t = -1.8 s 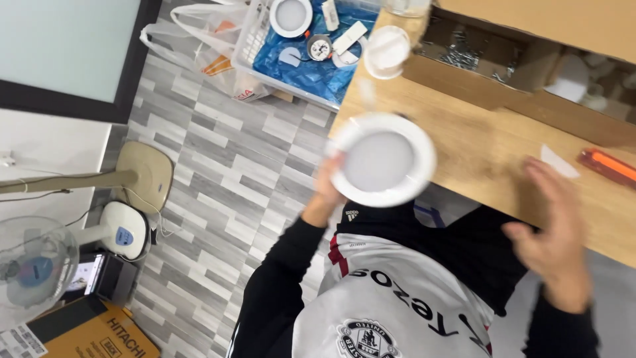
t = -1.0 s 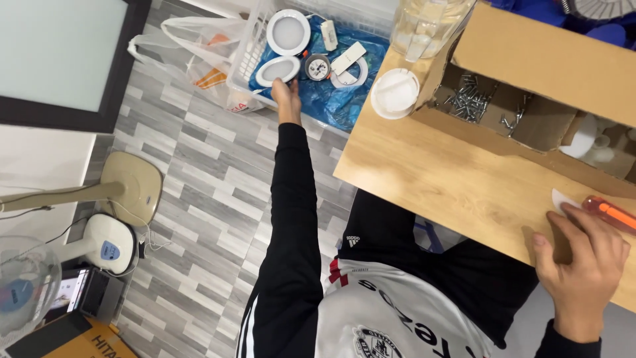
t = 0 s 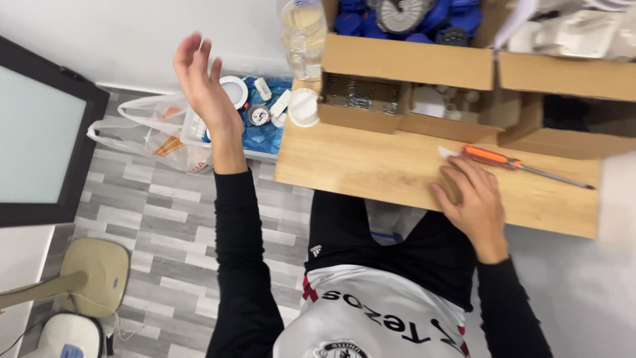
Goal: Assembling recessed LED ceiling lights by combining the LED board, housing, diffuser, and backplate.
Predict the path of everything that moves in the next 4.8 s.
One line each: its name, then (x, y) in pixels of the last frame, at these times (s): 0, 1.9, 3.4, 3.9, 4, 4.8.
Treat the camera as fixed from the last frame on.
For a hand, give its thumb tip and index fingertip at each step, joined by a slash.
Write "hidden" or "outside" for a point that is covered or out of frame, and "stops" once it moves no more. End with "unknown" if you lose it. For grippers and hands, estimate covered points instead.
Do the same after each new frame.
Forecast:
left hand: (197, 54)/(191, 39) outside (411, 166)/(407, 155) stops
right hand: (434, 182)/(444, 170) (443, 182)/(453, 171) (416, 90)/(424, 113) (437, 107)/(440, 98) (430, 112)/(439, 97) (449, 97)/(452, 98)

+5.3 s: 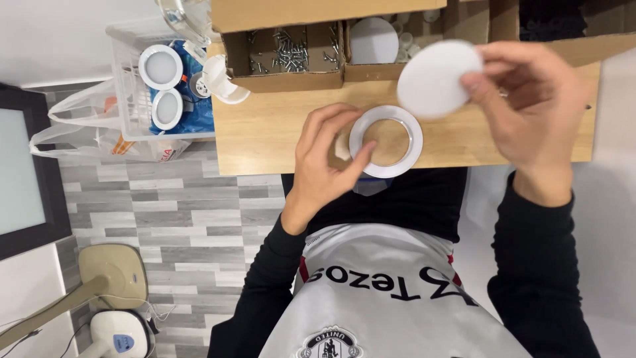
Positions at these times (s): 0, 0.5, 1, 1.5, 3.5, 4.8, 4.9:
white plastic trim ring: (386, 141) (396, 150) (393, 142) (392, 142) (386, 154) stops
white diffuser disc: (439, 79) (393, 134) (394, 140) (392, 142) (386, 145) hidden hidden
grey finned LED housing with orange clips: hidden hidden hidden hidden outside (398, 134) (396, 134)
left hand: (374, 140)/(361, 114) (407, 159)/(399, 108) (397, 166)/(398, 123) (391, 171)/(402, 138) outside (389, 144)/(384, 103) (390, 146)/(385, 105)
right hand: (461, 73)/(477, 51) (406, 128)/(410, 105) (440, 117)/(432, 107) (442, 120)/(433, 113) (439, 124)/(431, 117) (419, 135)/(421, 107) (419, 133)/(418, 107)

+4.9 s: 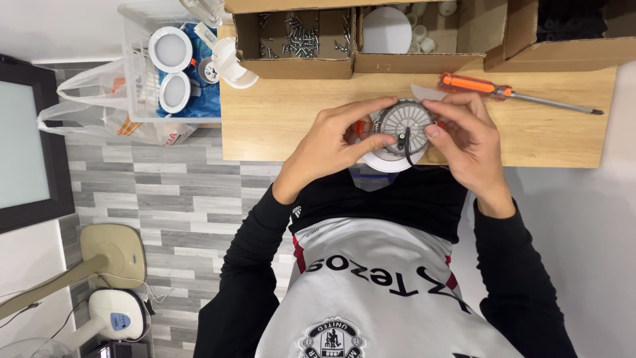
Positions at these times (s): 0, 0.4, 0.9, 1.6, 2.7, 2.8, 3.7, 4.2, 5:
white plastic trim ring: (391, 147) (391, 147) (392, 136) (392, 134) (403, 133) (404, 131) (405, 130) (433, 158) (428, 179)
grey finned LED housing with orange clips: (404, 127) (399, 135) (394, 136) (393, 136) (406, 137) (407, 136) (407, 138) (407, 160) (401, 179)
left hand: (398, 136)/(396, 95) (391, 147)/(390, 109) (385, 149)/(383, 116) (384, 152)/(383, 117) (405, 160)/(416, 110) (406, 160)/(417, 110) (412, 158)/(414, 110) (423, 184)/(424, 128) (406, 197)/(416, 148)
right hand: (427, 126)/(429, 99) (410, 137)/(419, 107) (405, 139)/(412, 111) (403, 141)/(410, 114) (402, 141)/(411, 119) (401, 143)/(411, 119) (402, 142)/(412, 125) (464, 169)/(461, 112) (417, 223)/(427, 121)

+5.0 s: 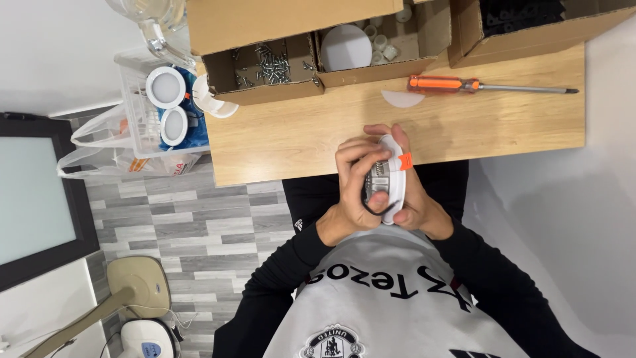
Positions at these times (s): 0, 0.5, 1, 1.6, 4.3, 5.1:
white plastic trim ring: (396, 179) (414, 174) (335, 176) (148, 123) (163, 123) (163, 123)
white diffuser disc: hidden hidden (337, 176) (148, 123) (162, 123) (162, 123)
grey finned LED housing with orange clips: (378, 181) (393, 177) (323, 155) hidden (174, 125) (174, 125)
left hand: (382, 198)/(387, 149) (412, 221)/(385, 140) (313, 221)/(329, 146) (136, 139)/(146, 129) unknown
right hand: (401, 222)/(397, 121) (432, 211)/(413, 116) (392, 198)/(375, 120) (360, 169)/(364, 128) (361, 163)/(359, 142) (334, 49)/(357, 59)

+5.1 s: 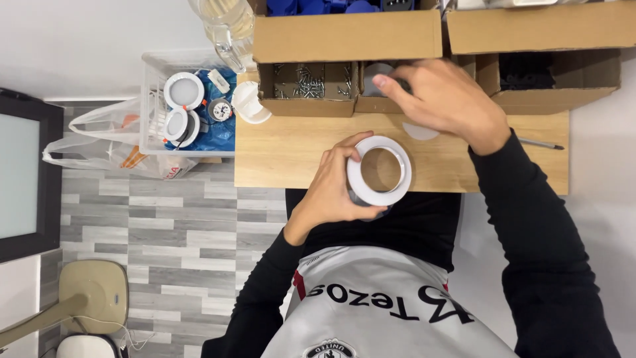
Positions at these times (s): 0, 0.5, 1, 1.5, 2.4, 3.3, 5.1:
white plastic trim ring: (379, 170) (386, 165) (401, 158) (399, 154) (406, 153) (403, 155) (412, 169)
white diffuser disc: (378, 80) (395, 85) (411, 90) (434, 138) (400, 160) stops
left hand: (385, 212)/(356, 164) (391, 206)/(362, 162) (390, 195)/(367, 162) (388, 181)/(372, 147) (406, 183)/(403, 143) (394, 173)/(405, 161) (388, 1)/outside
right hand: (379, 79)/(390, 92) (409, 82)/(412, 72) (434, 81)/(434, 84) (452, 135)/(470, 122) (436, 140)/(434, 132) (437, 142)/(430, 137) (440, 146)/(432, 141)

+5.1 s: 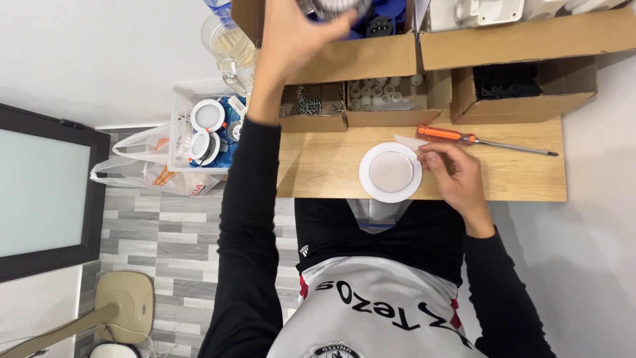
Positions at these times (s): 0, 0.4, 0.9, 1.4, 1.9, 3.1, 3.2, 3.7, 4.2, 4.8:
white plastic trim ring: (391, 172) (391, 172) (391, 172) (388, 165) (386, 166) (388, 163) (391, 163) (394, 160) (397, 162) (430, 185)
grey finned LED housing with orange clips: (336, 7) (396, 157) (399, 165) (390, 166) (389, 169) (389, 170) (392, 169) (397, 167) (393, 169) (409, 196)
left hand: (360, 29)/outside (384, 184)/(409, 124) (387, 189)/(401, 141) (383, 188)/(388, 159) (381, 188)/(386, 163) (379, 190)/(389, 159) (390, 196)/(399, 155) (409, 183)/(411, 152) (409, 182)/(411, 159) (428, 208)/(426, 172)
right hand: (429, 154)/(422, 150) (465, 164)/(447, 136) (415, 168)/(418, 142) (400, 168)/(403, 151) (400, 171)/(402, 154) (400, 172)/(403, 158) (399, 172)/(404, 159) (401, 170)/(412, 156) (435, 153)/(429, 148) (419, 244)/(440, 157)

